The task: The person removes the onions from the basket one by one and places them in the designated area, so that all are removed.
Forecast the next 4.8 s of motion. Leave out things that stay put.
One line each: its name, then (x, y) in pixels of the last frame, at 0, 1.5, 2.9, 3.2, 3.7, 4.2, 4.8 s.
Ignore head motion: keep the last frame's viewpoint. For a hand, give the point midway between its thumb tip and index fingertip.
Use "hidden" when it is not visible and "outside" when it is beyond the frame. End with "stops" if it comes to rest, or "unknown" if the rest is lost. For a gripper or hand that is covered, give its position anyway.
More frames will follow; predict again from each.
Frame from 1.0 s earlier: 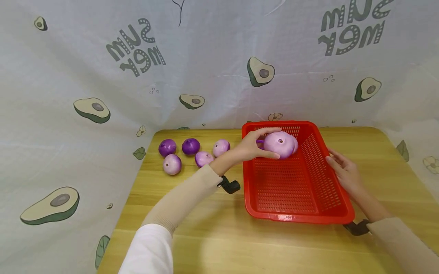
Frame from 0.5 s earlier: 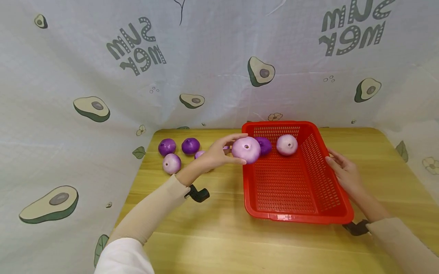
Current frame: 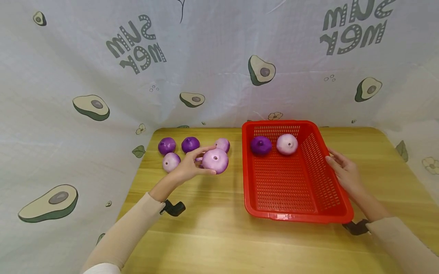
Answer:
pale purple onion: (215, 161) (191, 178) hidden hidden (193, 176) stops
left hand: (223, 160) (200, 178) (251, 125) (273, 125) (298, 135) (302, 138) (300, 141)

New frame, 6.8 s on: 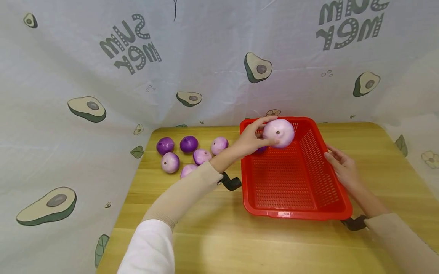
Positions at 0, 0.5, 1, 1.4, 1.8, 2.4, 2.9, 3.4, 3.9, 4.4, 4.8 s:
pale purple onion: (279, 133) (239, 140) (222, 155) (220, 166) (220, 170) (220, 173) (222, 170) stops
left hand: (287, 130) (245, 136) (229, 152) (228, 163) (228, 167) (228, 170) (227, 161) (244, 136) (270, 124) (279, 128) (277, 130)

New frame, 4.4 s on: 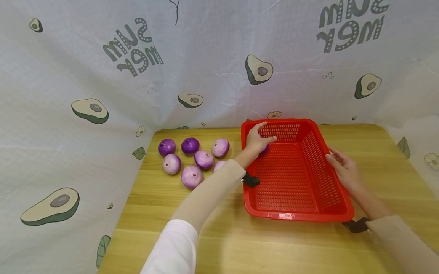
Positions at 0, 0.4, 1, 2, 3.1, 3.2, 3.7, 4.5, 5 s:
dark purple onion: (261, 147) (263, 145) (265, 143) (271, 148) (280, 140) (279, 141) (247, 142) (193, 157) (172, 172)
left hand: (280, 130) (278, 132) (277, 137) (281, 142) (291, 134) (288, 134) (256, 136) (198, 153) (176, 169)

